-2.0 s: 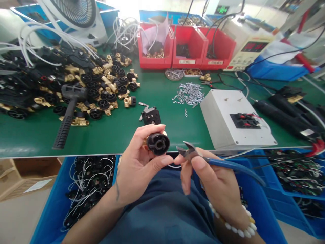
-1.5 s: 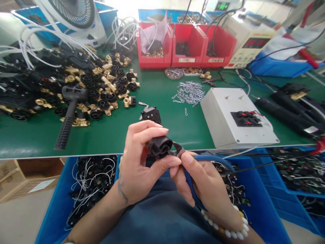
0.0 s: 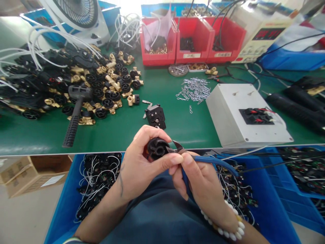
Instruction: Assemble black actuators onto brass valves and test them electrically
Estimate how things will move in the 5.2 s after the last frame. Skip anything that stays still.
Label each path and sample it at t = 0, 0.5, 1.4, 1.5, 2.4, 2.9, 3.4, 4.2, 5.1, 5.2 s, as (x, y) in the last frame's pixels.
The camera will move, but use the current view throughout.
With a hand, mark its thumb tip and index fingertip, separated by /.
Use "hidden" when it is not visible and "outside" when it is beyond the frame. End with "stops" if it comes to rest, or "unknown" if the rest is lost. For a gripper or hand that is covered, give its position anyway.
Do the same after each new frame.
brass valve with black collar: (156, 148) (156, 148) (163, 142) (161, 140) (189, 153) (172, 151) (175, 153) (194, 160) (168, 140) (163, 138)
black actuator with white cable: (156, 116) (156, 116) (156, 116) (156, 116) (157, 116) (161, 118) (172, 128) (186, 131) (163, 125) (156, 124)
blue-handled cutting pliers: (192, 161) (190, 159) (190, 125) stops
left hand: (183, 152)/(169, 142) (182, 150)/(167, 142) (182, 152)/(169, 132) (182, 151)/(170, 130) (161, 116)/(153, 120) (145, 106)/(159, 99) (165, 136)/(175, 108) (196, 167)/(181, 123) (170, 146)/(158, 121) (165, 144)/(152, 120)
right hand: (181, 148)/(171, 175) (178, 146)/(170, 173) (185, 127)/(186, 124) (177, 137)/(178, 127) (178, 169)/(181, 145) (177, 154)/(169, 139) (181, 155)/(173, 139) unknown

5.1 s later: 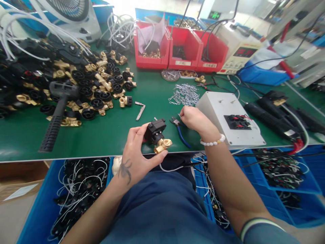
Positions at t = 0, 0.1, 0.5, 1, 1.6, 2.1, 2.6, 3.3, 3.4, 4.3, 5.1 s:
brass valve with black collar: (161, 144) (156, 141) (155, 141) (156, 142) (168, 151) (171, 156) (171, 158) (161, 147) (162, 145) (167, 145) (168, 147)
black actuator with white cable: (156, 128) (150, 127) (148, 126) (149, 127) (159, 133) (161, 136) (161, 139) (154, 132) (155, 130) (162, 130) (163, 131)
blue-handled cutting pliers: (181, 129) (181, 129) (181, 129) (181, 129) (181, 129) (181, 129) (181, 129) (181, 129) (181, 128) hidden (285, 109)
small metal cotter pin: hidden hidden hidden hidden (172, 132) (167, 141) (167, 142) (159, 135) (160, 133) (166, 134) (166, 135)
left hand: (163, 149)/(152, 124) (158, 147)/(145, 123) (157, 146)/(145, 121) (159, 146)/(146, 121) (170, 156)/(158, 123) (172, 159)/(161, 126) (172, 161)/(162, 126) (163, 150)/(153, 124) (163, 150)/(154, 123) (168, 151)/(161, 123) (169, 152)/(163, 123)
right hand: (185, 116)/(180, 117) (185, 118)/(181, 118) (184, 119)/(182, 120) (184, 114)/(181, 116) (176, 129)/(169, 128) (176, 133)/(170, 137) (176, 136)/(167, 141) (176, 136)/(187, 121) (177, 136)/(185, 123) unknown

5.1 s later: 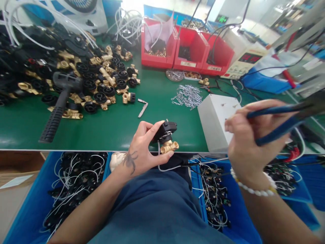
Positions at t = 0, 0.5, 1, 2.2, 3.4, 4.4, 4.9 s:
blue-handled cutting pliers: hidden hidden hidden (189, 138) (188, 134) hidden (166, 139)
left hand: (169, 151)/(166, 123) (169, 150)/(165, 123) (169, 150)/(165, 122) (171, 150)/(168, 122) (171, 149)/(168, 123) (171, 148)/(163, 137) (174, 149)/(167, 138)
right hand: (226, 118)/(228, 110) (198, 131)/(195, 129) (221, 119)/(221, 113) (200, 135)/(194, 133) (186, 138)/(179, 133) (194, 124)/(193, 120) (174, 135)/(172, 136)

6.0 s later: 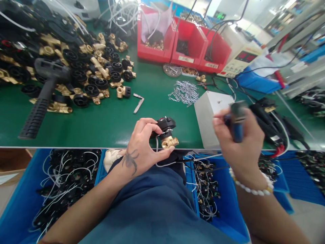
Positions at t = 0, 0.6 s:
blue-handled cutting pliers: (237, 121) (186, 136)
right hand: (205, 125)/(202, 123) (195, 133)/(190, 132)

